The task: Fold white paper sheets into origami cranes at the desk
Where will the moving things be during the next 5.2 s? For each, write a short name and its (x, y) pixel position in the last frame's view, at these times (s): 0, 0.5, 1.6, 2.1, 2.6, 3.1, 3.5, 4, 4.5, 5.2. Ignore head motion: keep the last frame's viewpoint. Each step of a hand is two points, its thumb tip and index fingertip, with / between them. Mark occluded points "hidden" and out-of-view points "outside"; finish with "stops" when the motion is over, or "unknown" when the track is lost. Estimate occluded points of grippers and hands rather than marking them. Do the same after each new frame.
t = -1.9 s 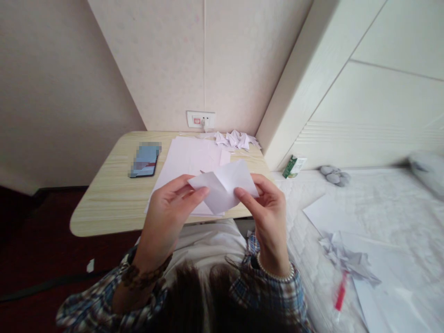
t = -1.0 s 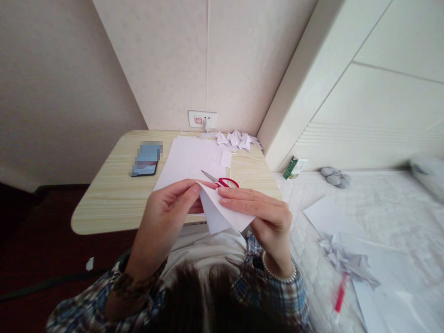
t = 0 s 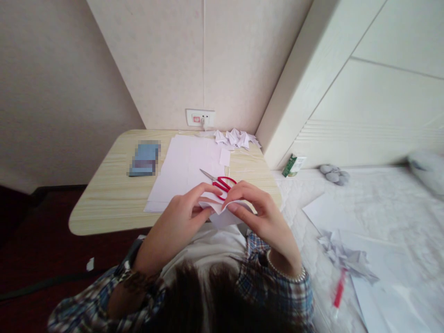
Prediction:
white origami paper: (223, 212) (225, 207) (233, 198) (239, 205) (238, 200) (238, 190) (231, 193) (216, 184) (214, 186) (207, 195)
left hand: (217, 207)/(222, 199) (222, 209)/(227, 187) (225, 197)/(229, 186) (229, 200)/(232, 191) (225, 198)/(235, 191) (225, 200)/(230, 198) (225, 198)/(226, 200) (217, 189)/(222, 189) (215, 190)/(221, 187) (215, 195)/(216, 179)
right hand: (225, 204)/(224, 210) (224, 209)/(217, 211) (231, 192)/(233, 188) (234, 192)/(233, 192) (230, 192)/(232, 192) (232, 185)/(234, 185) (226, 188)/(227, 190) (234, 184)/(235, 179) (238, 185)/(234, 180) (233, 199)/(217, 187)

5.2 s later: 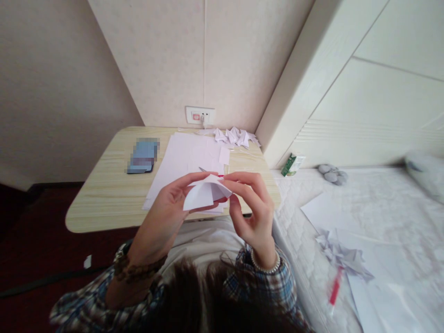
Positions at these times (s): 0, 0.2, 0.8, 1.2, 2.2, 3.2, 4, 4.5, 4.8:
white origami paper: (207, 192) (207, 194) (214, 208) (215, 208) (196, 164) (191, 83) (196, 84) stops
left hand: (215, 193)/(216, 177) (210, 187)/(214, 177) (214, 192)/(220, 191) (214, 194)/(221, 194) (196, 154)/(199, 154) (192, 80)/(196, 75) (197, 81)/(201, 76) (197, 84)/(195, 69) (199, 91)/(199, 77)
right hand: (233, 197)/(217, 185) (237, 202)/(217, 187) (223, 194)/(222, 196) (222, 196)/(224, 197) (198, 152)/(201, 156) (196, 74)/(196, 76) (200, 75)/(202, 79) (199, 78)/(199, 77) (203, 72)/(203, 74)

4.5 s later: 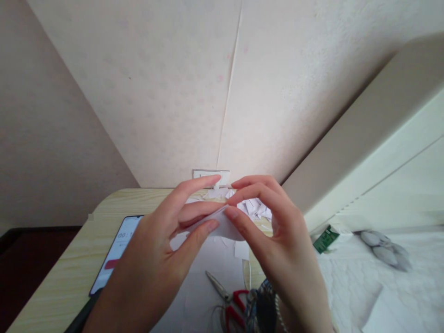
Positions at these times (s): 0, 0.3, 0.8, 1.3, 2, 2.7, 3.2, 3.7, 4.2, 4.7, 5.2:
white origami paper: (222, 225) (225, 223) (219, 221) (214, 219) (215, 218) (199, 226) (209, 222) (203, 212) (210, 218) (221, 232) (209, 207)
left hand: (223, 218)/(220, 182) (226, 228)/(226, 191) (194, 214)/(215, 202) (193, 202)/(213, 204) (197, 200)/(210, 194) (214, 215)/(217, 218) (222, 214)/(227, 217) (212, 203)/(214, 205) (209, 201)/(214, 204) (219, 215)/(221, 218) (201, 194)/(194, 200)
right hand: (227, 205)/(228, 208) (237, 201)/(238, 210) (242, 197)/(241, 206) (237, 201)/(237, 211) (239, 202)/(239, 214) (234, 211)/(225, 225) (233, 214)/(228, 219) (216, 203)/(216, 205) (224, 206)/(224, 210) (229, 214)/(228, 221) (225, 230)/(231, 207)

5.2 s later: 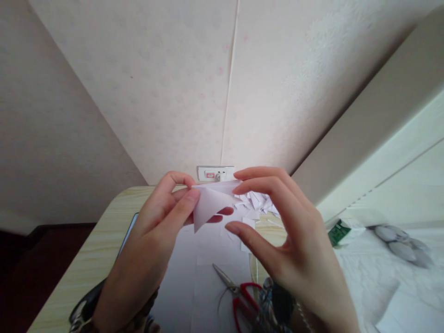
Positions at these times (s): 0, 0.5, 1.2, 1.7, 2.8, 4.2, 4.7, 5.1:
white origami paper: (212, 200) (215, 201) (217, 206) (220, 207) (220, 208) (218, 208) (218, 210) (211, 211)
left hand: (203, 188)/(197, 193) (214, 189)/(223, 196) (217, 193)/(230, 204) (225, 204)/(234, 204) (226, 204)/(229, 218) (220, 205)/(218, 226) (219, 207)/(213, 236) (224, 210)/(222, 231)
right hand: (227, 221)/(232, 198) (240, 203)/(238, 203) (240, 207)/(242, 213) (232, 208)/(237, 211) (233, 209)/(242, 220) (232, 208)/(239, 212) (232, 210)/(236, 217) (234, 208)/(237, 224)

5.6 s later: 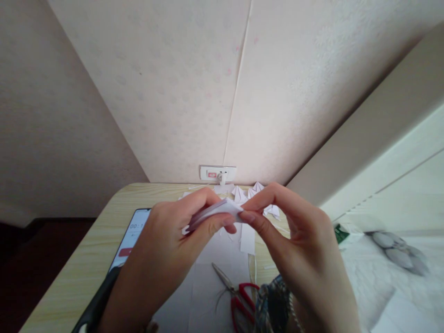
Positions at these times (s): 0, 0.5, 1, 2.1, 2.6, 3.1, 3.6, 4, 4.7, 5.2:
white origami paper: (218, 212) (227, 211) (233, 216) (226, 218) (226, 225) (222, 221) (220, 225) (227, 225) (229, 224) (230, 219)
left hand: (229, 213)/(228, 231) (226, 212)/(226, 228) (223, 216)/(229, 228) (216, 212)/(222, 213) (218, 215)/(221, 221) (212, 209)/(216, 218) (214, 211)/(218, 219) (203, 206)/(204, 216) (192, 199)/(197, 212) (201, 202)/(205, 207)
right hand: (239, 209)/(243, 226) (248, 204)/(251, 217) (244, 203)/(250, 214) (233, 214)/(240, 231) (231, 215)/(232, 229) (235, 212)/(239, 222) (233, 216)/(236, 230) (245, 211)/(249, 225) (245, 210)/(249, 224) (248, 204)/(249, 216)

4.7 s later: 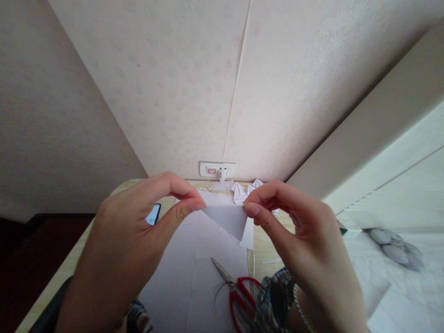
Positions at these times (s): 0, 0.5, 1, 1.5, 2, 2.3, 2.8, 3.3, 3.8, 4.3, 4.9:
white origami paper: (228, 217) (230, 212) (232, 200) (222, 211) (216, 205) (218, 204) (223, 204) (223, 207) (224, 216) (224, 221) (217, 219)
left hand: (191, 192)/(196, 205) (200, 195)/(204, 200) (219, 207)/(220, 200) (224, 215)/(221, 188) (218, 209)/(219, 188) (218, 210)/(222, 183) (223, 212)/(222, 186) (217, 213)/(231, 206) (220, 213)/(227, 216) (216, 212)/(222, 224) (216, 211)/(223, 211)
right hand: (245, 203)/(249, 217) (247, 198)/(249, 209) (249, 189)/(251, 199) (230, 196)/(223, 193) (220, 212)/(211, 187) (219, 214)/(212, 183) (228, 208)/(219, 180) (236, 203)/(235, 207) (231, 207)/(234, 216) (237, 209)/(234, 222) (235, 205)/(239, 217)

